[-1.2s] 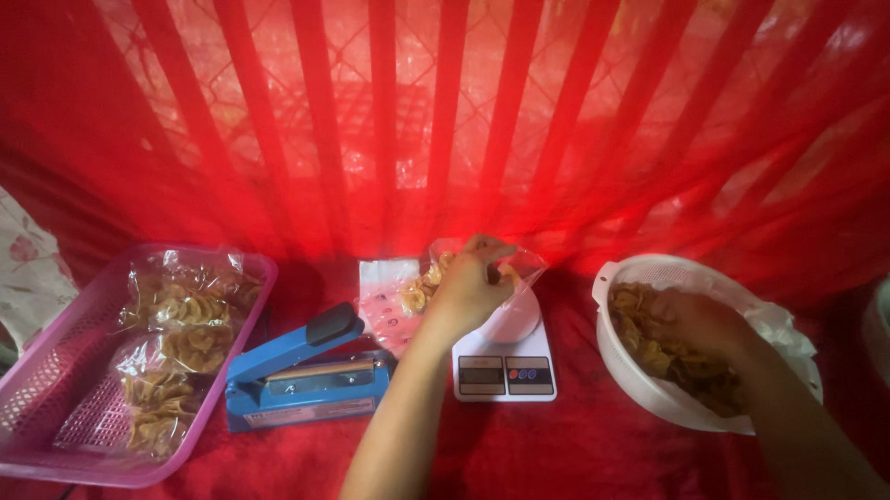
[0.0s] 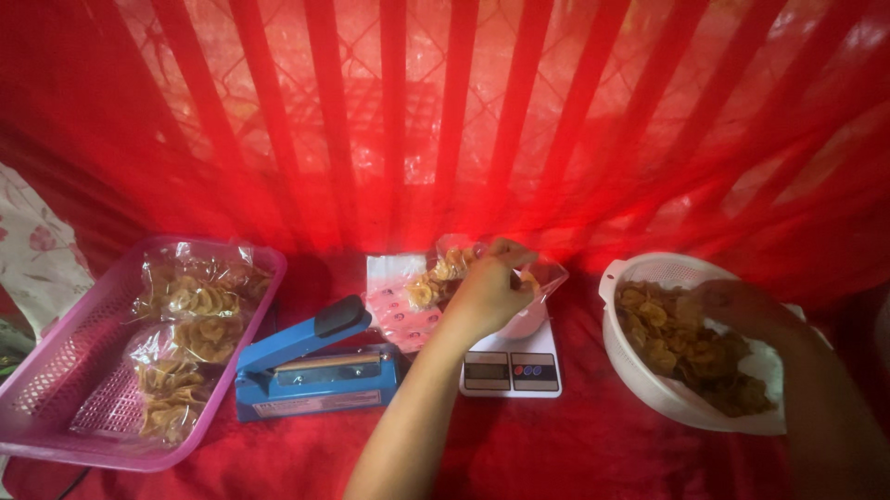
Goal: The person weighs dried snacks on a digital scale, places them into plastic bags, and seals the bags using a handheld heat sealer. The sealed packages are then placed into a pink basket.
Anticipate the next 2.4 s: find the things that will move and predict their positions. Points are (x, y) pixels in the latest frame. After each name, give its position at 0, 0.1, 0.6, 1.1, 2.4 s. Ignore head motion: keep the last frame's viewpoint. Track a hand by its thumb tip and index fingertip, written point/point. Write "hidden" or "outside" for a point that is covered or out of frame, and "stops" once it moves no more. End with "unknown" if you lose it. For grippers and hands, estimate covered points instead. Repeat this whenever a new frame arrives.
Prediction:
white paper liner: (758, 358) (746, 346) (742, 320) (726, 342) (742, 317)
right hand: (698, 317)/(687, 306) (705, 304)/(693, 296) (732, 334)/(726, 325) (696, 307)/(688, 296) (727, 299)/(717, 294)

